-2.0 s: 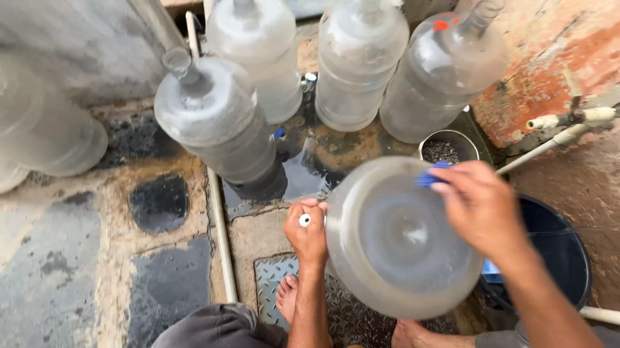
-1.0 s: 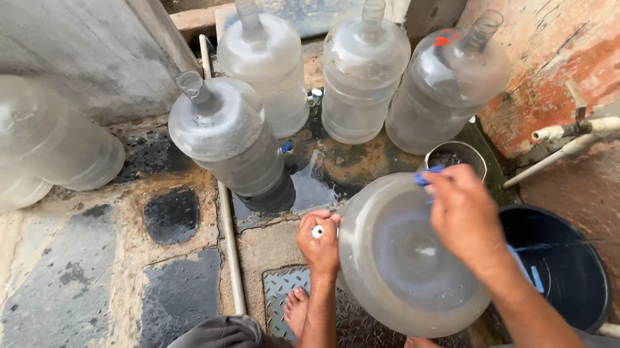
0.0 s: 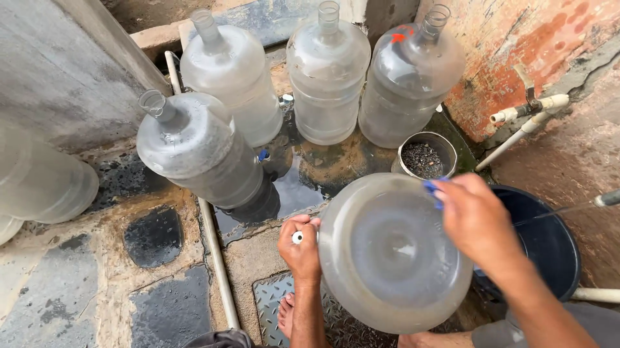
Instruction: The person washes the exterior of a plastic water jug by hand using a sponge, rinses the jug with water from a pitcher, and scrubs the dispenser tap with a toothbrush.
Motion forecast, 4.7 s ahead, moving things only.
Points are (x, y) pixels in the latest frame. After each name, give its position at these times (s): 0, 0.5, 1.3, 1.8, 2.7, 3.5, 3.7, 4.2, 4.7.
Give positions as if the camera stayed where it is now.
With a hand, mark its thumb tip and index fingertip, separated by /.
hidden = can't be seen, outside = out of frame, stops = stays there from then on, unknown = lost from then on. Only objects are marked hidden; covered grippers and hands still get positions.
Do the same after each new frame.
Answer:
clear plastic water jug with white tap: (395, 252) (377, 242) (378, 230) (357, 222) (388, 217) (387, 254) (386, 239) (382, 250) (399, 247)
blue scrubbing sponge: (435, 189) (339, 222) (369, 242) (389, 255) (368, 284) (378, 184) (369, 249) (388, 182) (435, 182)
left hand: (312, 223)/(312, 232) (290, 223)/(294, 224) (294, 214)/(298, 213) (278, 222)/(284, 229) (305, 215)/(309, 224) (327, 216)/(324, 224) (325, 212)/(322, 220) (323, 212)/(320, 221) (319, 210)/(317, 219)
right hand: (438, 201)/(429, 185) (369, 226)/(360, 212) (463, 217)/(457, 213) (411, 261)/(398, 232) (372, 331)/(382, 253) (364, 235)/(350, 187) (373, 318)/(340, 257) (375, 251)/(360, 190) (429, 217)/(428, 169)

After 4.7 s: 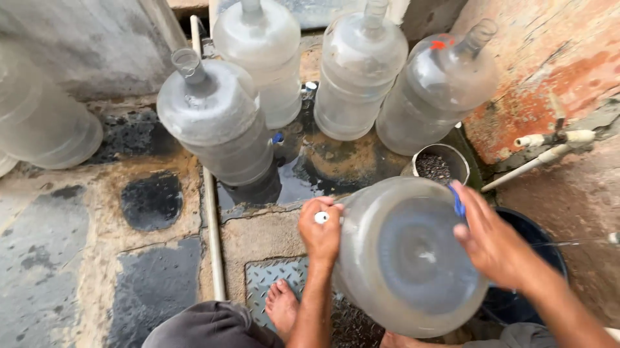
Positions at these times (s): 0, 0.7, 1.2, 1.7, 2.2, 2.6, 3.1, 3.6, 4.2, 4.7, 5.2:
clear plastic water jug with white tap: (411, 256) (412, 250) (403, 243) (389, 236) (391, 245) (383, 236) (384, 233) (426, 229) (412, 226) (413, 235) (414, 245)
blue scrubbing sponge: (456, 200) (413, 230) (385, 250) (442, 194) (429, 255) (427, 238) (402, 207) (374, 172) (450, 219) (443, 238) (432, 251)
left hand: (336, 206)/(332, 213) (328, 211)/(328, 219) (325, 204)/(325, 212) (310, 204)/(313, 211) (319, 208)/(323, 209) (313, 199)/(319, 202) (311, 200)/(316, 202) (340, 196)/(340, 203) (333, 198)/(334, 205) (333, 206)/(334, 214) (336, 207)/(333, 217)
right hand: (455, 231)/(457, 185) (352, 313)/(352, 237) (370, 325)/(383, 253) (420, 232)/(422, 193) (520, 218)/(528, 213) (474, 243)/(474, 232) (458, 246)/(455, 245) (400, 228)/(406, 181) (464, 264)/(471, 206) (466, 258)/(457, 232) (450, 250)/(439, 234)

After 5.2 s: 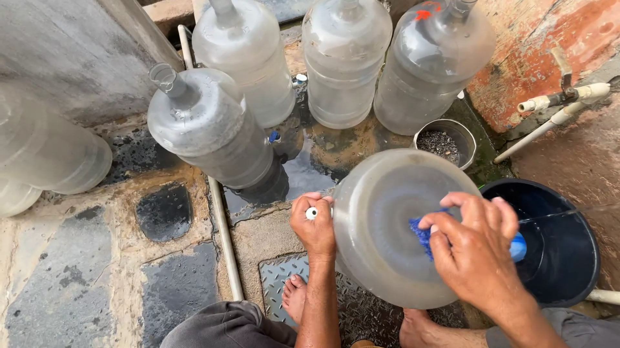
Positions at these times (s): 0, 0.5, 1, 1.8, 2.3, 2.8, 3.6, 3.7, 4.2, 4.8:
clear plastic water jug with white tap: (405, 228) (410, 231) (409, 251) (404, 243) (408, 225) (402, 223) (400, 212) (378, 217) (339, 211) (365, 216)
blue scrubbing sponge: (426, 232) (430, 176) (368, 193) (442, 188) (342, 229) (460, 221) (545, 208) (516, 234) (541, 224) (538, 195)
blue plastic pitcher: (517, 247) (517, 247) (517, 247) (517, 247) (517, 247) (517, 247) (517, 247) (507, 247) (502, 226) (494, 205)
left hand: (324, 200)/(323, 210) (330, 200)/(327, 211) (337, 204)/(333, 213) (322, 204)/(324, 210) (321, 199)/(323, 206) (321, 196)/(322, 203) (334, 193)/(334, 204) (352, 192)/(350, 203) (400, 190)/(376, 180) (408, 188)/(406, 184)
right hand: (431, 232)/(420, 217) (419, 210)/(426, 168) (375, 228)/(365, 191) (437, 233)/(435, 183) (348, 311)/(342, 243) (458, 257)/(467, 211) (538, 206)/(551, 202) (512, 240)/(533, 228) (524, 229)/(534, 215) (524, 198)/(525, 176)

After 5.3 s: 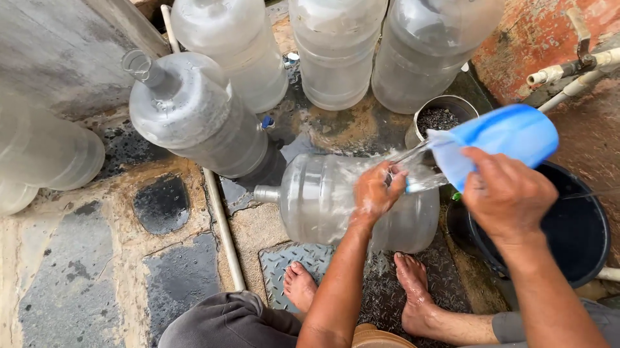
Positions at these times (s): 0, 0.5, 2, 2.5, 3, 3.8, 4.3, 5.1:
clear plastic water jug with white tap: (354, 201) (356, 208) (336, 186) (333, 184) (330, 186) stops
blue scrubbing sponge: (468, 179) (418, 181) hidden (374, 186) (379, 180) (378, 183) (376, 190) (381, 188)
blue plastic pitcher: (496, 143) (461, 179) stops
left hand: (401, 175)/(396, 173) (388, 188)/(399, 173) (375, 200)/(372, 186) (381, 198)/(375, 182) (381, 199)/(372, 182) (378, 198)/(369, 184) (376, 196)/(367, 183) (374, 193)/(368, 179)
right hand: (487, 170)/(472, 154) (430, 195)/(429, 179) (379, 199)/(374, 196) (384, 186)/(375, 185) (385, 190)/(380, 181) (379, 188)/(372, 181) (381, 191)/(368, 186) (385, 200)/(379, 193)

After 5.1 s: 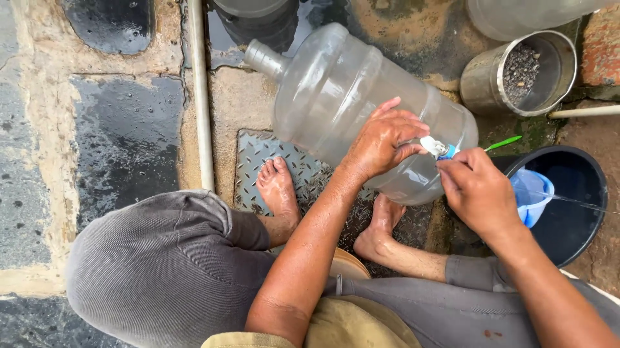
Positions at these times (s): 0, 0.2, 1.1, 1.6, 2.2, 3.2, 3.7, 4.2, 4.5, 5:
clear plastic water jug with white tap: (366, 113) (371, 111) (370, 113) (367, 110) (377, 108) (393, 113) stops
blue scrubbing sponge: (446, 157) (438, 147) (445, 147) (423, 146) (442, 154) (454, 155) (453, 156) (460, 154) (475, 148) (451, 148)
left hand: (425, 153)/(427, 133) (424, 154)/(428, 135) (426, 163)/(427, 140) (424, 162)/(425, 138) (426, 167)/(429, 142) (444, 151)/(436, 144) (440, 151)/(431, 145) (432, 141)/(436, 139) (432, 145)/(436, 142) (427, 152)/(436, 125)
right hand: (440, 171)/(439, 161) (439, 167)/(440, 157) (445, 148)/(446, 144) (434, 154)/(433, 144) (438, 156)/(439, 148) (441, 172)/(457, 142) (460, 164)/(455, 145) (465, 160)/(460, 146) (462, 150)/(461, 141) (452, 155)/(444, 142)

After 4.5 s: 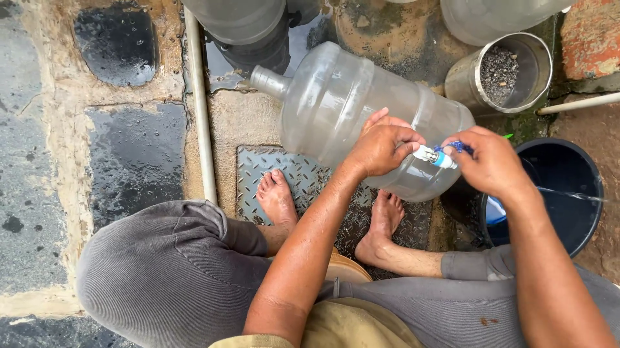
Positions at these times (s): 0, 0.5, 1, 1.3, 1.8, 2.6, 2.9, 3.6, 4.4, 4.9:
clear plastic water jug with white tap: (370, 120) (373, 121) (376, 129) (356, 109) (367, 107) (374, 117) (351, 107) (336, 106) (334, 102) (345, 99)
blue scrubbing sponge: (457, 148) (434, 149) (450, 173) (419, 193) stops
green toothbrush: (508, 136) (508, 136) (508, 136) (508, 136) (500, 139) (563, 222) (433, 150) (395, 168) (389, 146) (413, 154)
left hand: (416, 149)/(421, 146) (412, 155)/(417, 130) (393, 169)/(400, 156) (361, 154)/(372, 143) (371, 148)/(381, 133) (390, 152)/(398, 141) (381, 167)/(387, 142) (392, 163)/(390, 136) (380, 159)/(386, 133) (373, 162)/(384, 140)
right hand: (444, 150)/(442, 142) (434, 156)/(425, 144) (459, 167)/(449, 170) (448, 152)/(462, 150) (449, 150)/(453, 151) (606, 181)/(597, 183) (412, 163)/(411, 135) (407, 158)/(396, 150) (414, 145)/(405, 138) (414, 157)/(403, 148)

